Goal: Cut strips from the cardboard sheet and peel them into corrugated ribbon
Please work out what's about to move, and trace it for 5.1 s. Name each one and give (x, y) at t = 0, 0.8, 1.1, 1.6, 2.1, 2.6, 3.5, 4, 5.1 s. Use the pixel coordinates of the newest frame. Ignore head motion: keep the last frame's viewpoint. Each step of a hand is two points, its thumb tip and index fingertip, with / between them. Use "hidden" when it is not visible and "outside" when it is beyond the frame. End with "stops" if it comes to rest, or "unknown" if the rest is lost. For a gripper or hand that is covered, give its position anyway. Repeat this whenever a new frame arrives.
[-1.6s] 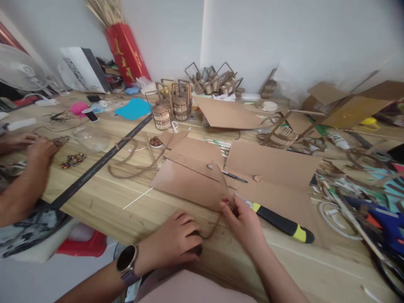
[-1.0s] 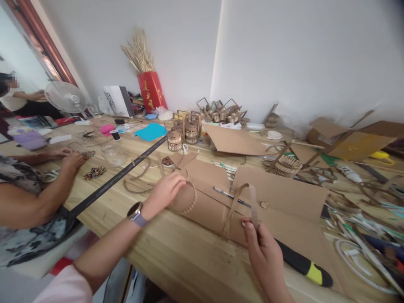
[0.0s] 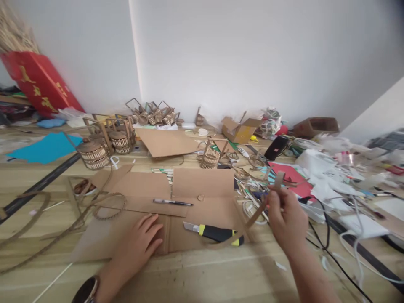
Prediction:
thin brown paper strip: (251, 221) (178, 222) (178, 226) (192, 229) (210, 245) (204, 246) (201, 258) (202, 274) (182, 261)
left hand: (158, 237)/(162, 227) (171, 241)/(174, 230) (166, 221)/(173, 230) (172, 235)/(172, 255) (184, 274)/(192, 242) (180, 272)/(186, 247) (170, 237)/(178, 226) (173, 250)/(180, 254) (179, 264)/(177, 271)
right hand: (271, 191)/(267, 188) (192, 292)/(184, 298) (191, 302)/(186, 297) (199, 285)/(193, 279) (199, 281)/(199, 262) (203, 267)/(205, 256) (206, 262)/(213, 290) (206, 274)/outside (184, 264)/(182, 273)

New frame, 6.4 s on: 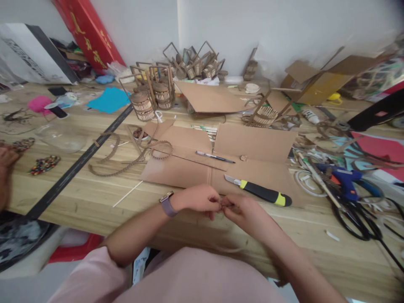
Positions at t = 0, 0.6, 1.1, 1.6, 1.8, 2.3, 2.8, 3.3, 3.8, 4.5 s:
thin brown paper strip: (222, 206) (231, 198) (202, 209) (295, 297) outside hidden hidden hidden hidden hidden
coiled corrugated ribbon: (161, 150) (161, 150) (161, 150) (161, 150) (161, 150) (161, 150) (161, 150) (160, 147) (142, 143) (149, 149)
black and yellow utility knife: (260, 192) (260, 192) (260, 192) (260, 192) (260, 192) (260, 192) (260, 192) (266, 172) (271, 167) (271, 167)
black and clear pen: (215, 157) (215, 157) (215, 157) (215, 157) (215, 157) (215, 157) (215, 157) (215, 157) (215, 157) (318, 161)
left hand: (218, 210)/(213, 216) (223, 189)/(221, 198) (221, 178)/(218, 184) (226, 189)/(222, 186) (227, 197)/(228, 195) (226, 200)/(225, 201) (226, 201)/(224, 208) (167, 156)/(168, 156) (154, 151)/(158, 145) (190, 166)/(193, 163)
right hand: (226, 209)/(223, 214) (244, 197)/(242, 202) (311, 162)/(311, 152) (259, 255)/(247, 263) outside (259, 265)/(260, 259) unknown

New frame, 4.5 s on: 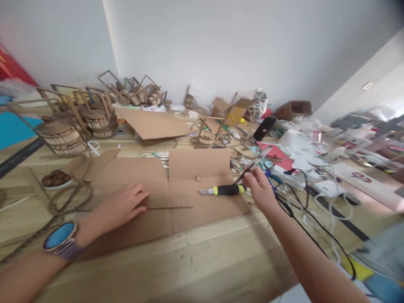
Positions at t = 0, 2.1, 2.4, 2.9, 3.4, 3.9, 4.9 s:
black and clear pen: (247, 171) hidden (271, 195) (263, 206) (252, 209) stops
transparent ruler: (142, 203) (179, 215) (176, 215) (200, 210) (198, 210) stops
left hand: (142, 205)/(147, 199) (181, 217)/(182, 207) (181, 216)/(182, 208) (204, 214)/(203, 208) (194, 218)/(197, 209) (174, 219)/(183, 217) (178, 229)/(186, 218)

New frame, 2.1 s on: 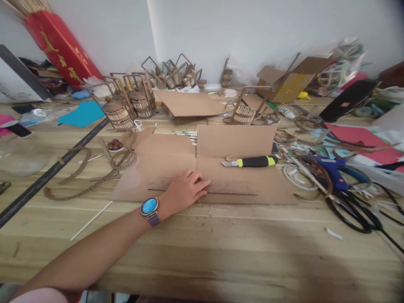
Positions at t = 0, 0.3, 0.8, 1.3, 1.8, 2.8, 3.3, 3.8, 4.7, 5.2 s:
black and clear pen: hidden (340, 190) (320, 202) (299, 203) stops
transparent ruler: (203, 188) (200, 187) (226, 188) (223, 188) (224, 191) (223, 190) (226, 191) (227, 192) (231, 192) (231, 191)
left hand: (205, 191)/(207, 183) (205, 191)/(208, 185) (232, 195)/(231, 189) (219, 195)/(224, 188) (199, 191)/(208, 193) (202, 200)/(210, 193) (194, 192)/(199, 190) (192, 193)/(193, 195) stops

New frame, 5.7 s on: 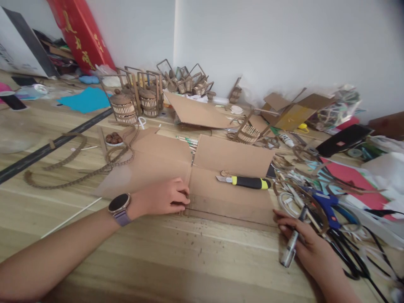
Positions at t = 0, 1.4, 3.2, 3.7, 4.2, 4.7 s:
black and clear pen: (295, 236) (292, 234) (300, 240) (265, 230) (263, 229) (261, 228)
right hand: (280, 228)/(275, 224) (279, 229)/(274, 226) (271, 213)/(257, 213) (235, 216)/(234, 222) (233, 215)/(232, 222) (232, 214)/(230, 222)

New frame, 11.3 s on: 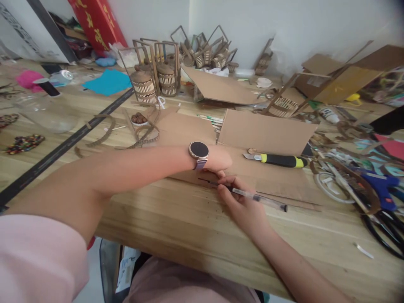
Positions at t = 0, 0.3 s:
black and clear pen: (247, 194) (299, 204)
transparent ruler: (260, 187) (252, 185)
right hand: (220, 185)/(218, 188) (261, 177)/(253, 174)

